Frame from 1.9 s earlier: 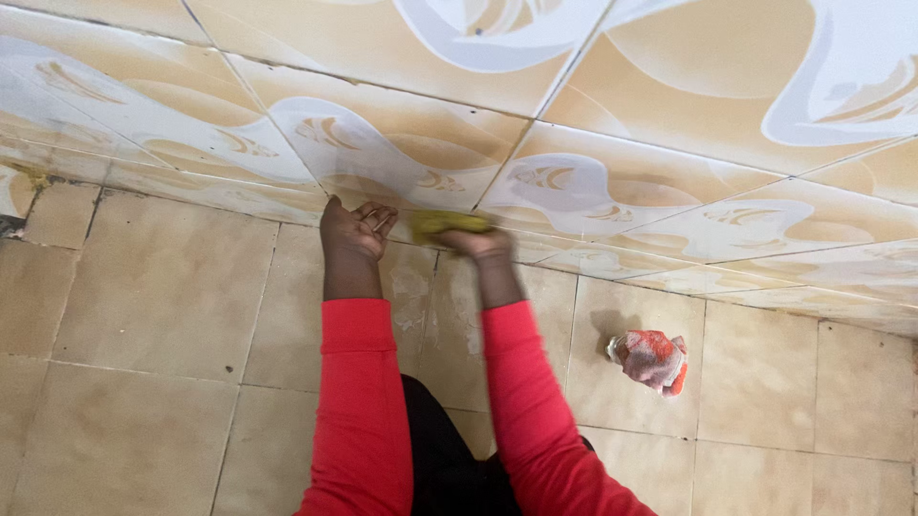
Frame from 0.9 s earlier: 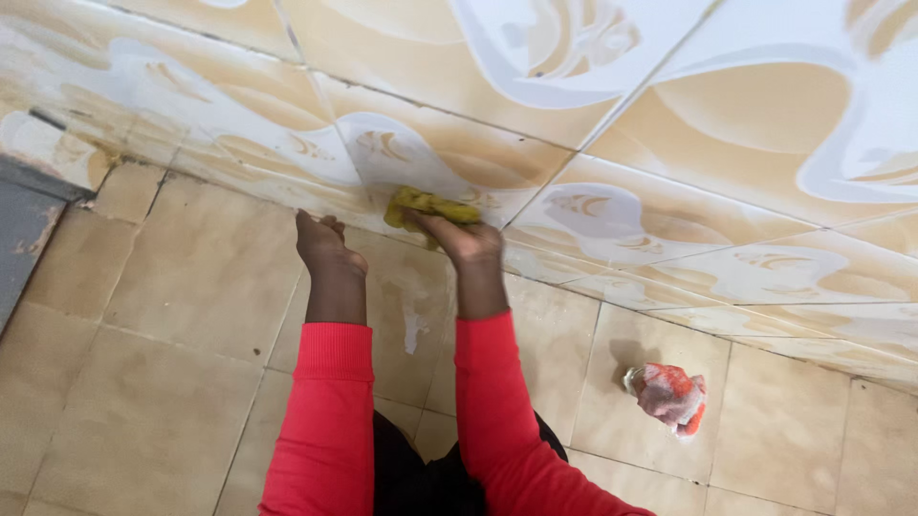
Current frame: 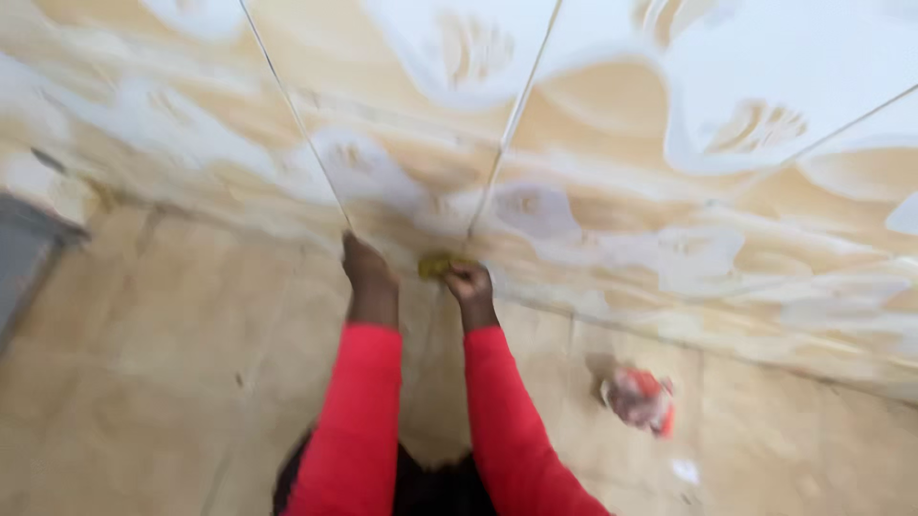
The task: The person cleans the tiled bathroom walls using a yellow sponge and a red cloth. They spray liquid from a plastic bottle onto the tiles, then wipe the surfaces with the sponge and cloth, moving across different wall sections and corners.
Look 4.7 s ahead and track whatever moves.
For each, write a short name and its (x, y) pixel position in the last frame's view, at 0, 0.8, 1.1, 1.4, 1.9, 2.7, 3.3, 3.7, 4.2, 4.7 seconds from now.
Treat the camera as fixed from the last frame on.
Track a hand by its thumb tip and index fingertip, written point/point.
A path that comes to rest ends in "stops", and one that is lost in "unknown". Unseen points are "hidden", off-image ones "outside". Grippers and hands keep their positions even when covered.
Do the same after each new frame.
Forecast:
yellow scrubbing sponge: (442, 265) (367, 154) (413, 249) (485, 282) (593, 312) hidden hidden hidden hidden hidden
left hand: (342, 227)/(357, 216) (304, 229)/(342, 233) (371, 271)/(401, 278) (461, 284)/(475, 287) (567, 303)/(580, 298) unknown
right hand: (450, 248)/(443, 233) (411, 187)/(363, 150) (439, 256)/(425, 235) (499, 285)/(483, 270) (586, 322)/(583, 300) unknown

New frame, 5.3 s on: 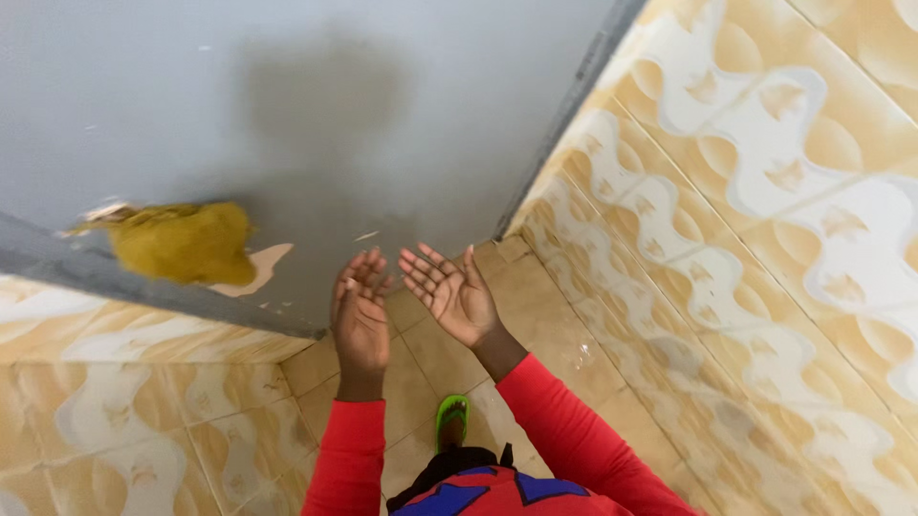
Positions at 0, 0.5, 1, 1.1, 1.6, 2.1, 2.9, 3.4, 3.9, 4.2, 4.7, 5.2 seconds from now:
red and pink cloth: (673, 476) (673, 476) (673, 476) (673, 476) (673, 476) (673, 476) outside outside outside outside outside outside
left hand: (347, 283)/(359, 257) (609, 327)/(631, 326) (754, 503)/(766, 515) (765, 512)/outside outside outside outside outside outside outside outside unknown
right hand: (472, 247)/(417, 246) (712, 430)/(684, 392) outside outside outside outside outside outside outside outside outside unknown

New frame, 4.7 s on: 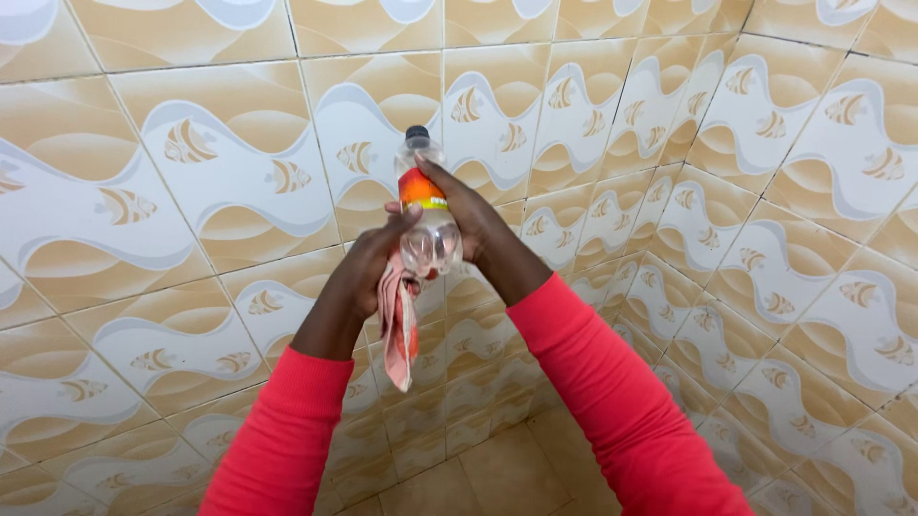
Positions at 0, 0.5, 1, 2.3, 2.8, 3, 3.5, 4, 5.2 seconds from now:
red and pink cloth: (397, 318) (423, 197) (510, 214) (466, 329) (419, 404) (422, 431) (472, 422) (514, 428) (471, 482)
clear plastic bottle with dark cap: (425, 208) (429, 93) (514, 115) (465, 244) (407, 323) (409, 353) (469, 347) (519, 353) (459, 399)
left hand: (410, 211)/(430, 231) (417, 82)/(431, 100) (515, 105)/(522, 123) (461, 245)/(468, 258) (401, 324)/(414, 339) (402, 351)/(415, 363) (462, 341)/(474, 355) (512, 348)/(522, 365) (454, 397)/(466, 412)
right hand: (422, 158)/(403, 177) (420, 47)/(405, 73) (505, 74)/(494, 95) (453, 223)/(450, 238) (395, 304)/(393, 319) (400, 335)/(398, 347) (461, 327)/(458, 337) (510, 332)/(507, 342) (445, 385)/(444, 397)

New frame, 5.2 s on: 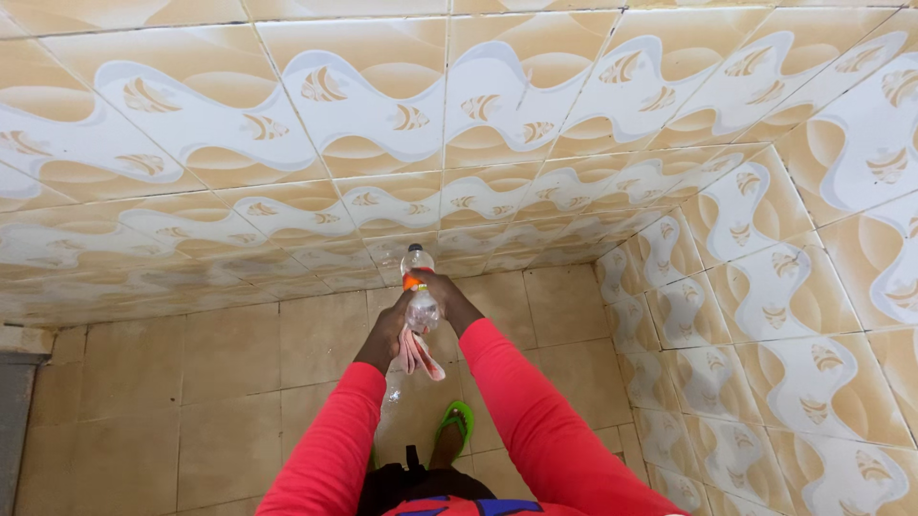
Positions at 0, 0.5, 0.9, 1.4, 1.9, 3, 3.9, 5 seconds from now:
red and pink cloth: (417, 353) (424, 335) (432, 320) (427, 296) (452, 299) hidden (481, 252) (471, 185)
clear plastic bottle with dark cap: (419, 288) (427, 290) (444, 284) (460, 289) (456, 313) hidden hidden (506, 254)
left hand: (412, 287)/(423, 303) (420, 292)/(428, 302) (439, 275)/(446, 291) (443, 284)/(437, 285) (458, 306)/(457, 293) unknown
right hand: (408, 267)/(405, 278) (420, 278)/(419, 284) (441, 267)/(439, 277) (450, 285)/(460, 283) (448, 314)/(463, 300) (473, 298)/(478, 293) (501, 283)/(500, 270) (490, 177)/(492, 162)

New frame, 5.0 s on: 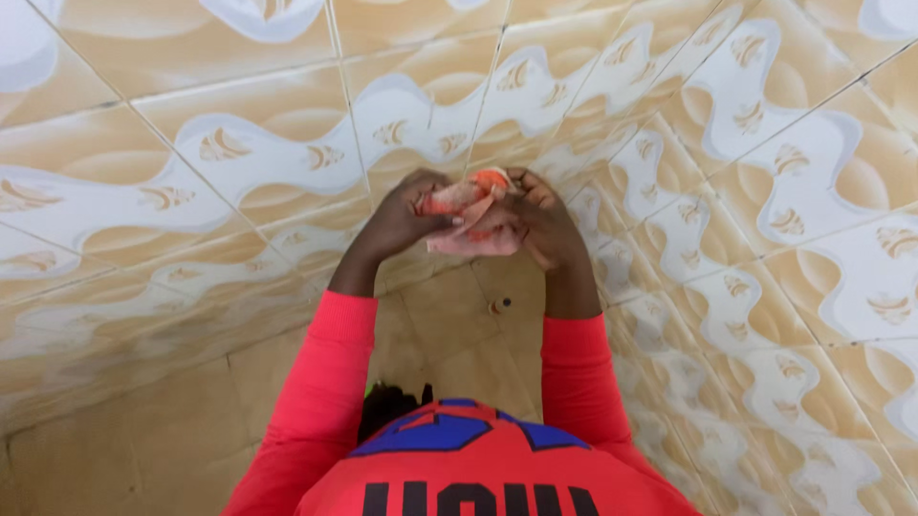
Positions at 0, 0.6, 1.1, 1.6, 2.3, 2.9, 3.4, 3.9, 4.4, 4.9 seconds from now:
red and pink cloth: (472, 214) (454, 185) (473, 203) (488, 192) (463, 171) (461, 99) outside outside outside outside
left hand: (459, 228)/(452, 199) (443, 190)/(422, 175) (417, 183)/(420, 169) (466, 158)/(469, 158) (451, 137)/(452, 96) (371, 80)/(358, 56) outside outside outside outside
right hand: (500, 201)/(494, 180) (499, 168)/(501, 160) (527, 177)/(530, 165) (501, 173)/(503, 165) (480, 201)/(462, 187) (453, 79)/(466, 33) outside outside outside outside

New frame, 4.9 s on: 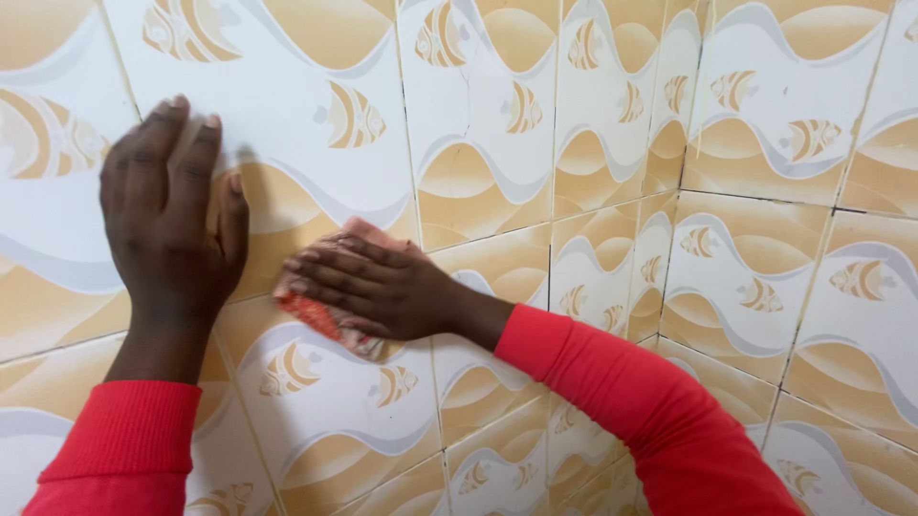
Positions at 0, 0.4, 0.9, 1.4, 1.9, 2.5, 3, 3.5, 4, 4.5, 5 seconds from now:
red and pink cloth: (341, 290) (546, 42) (377, 266) (477, 8) (324, 214) (190, 262) outside (128, 142) (150, 19) (194, 63) (233, 103)
left hand: (231, 177)/(215, 127) (263, 209)/(260, 161) (227, 199)/(229, 140) (249, 202)/(224, 137) (174, 155)/(94, 73) outside outside (64, 187)/(29, 104) outside unknown
right hand: (347, 306)/(313, 265) (529, 53)/outside (375, 280)/(330, 254) (460, 35)/outside (328, 245)/(286, 190) (189, 290)/(122, 234) outside (77, 190)/(28, 30) (265, 94)/outside (276, 121)/(262, 48) (309, 145)/(313, 74)

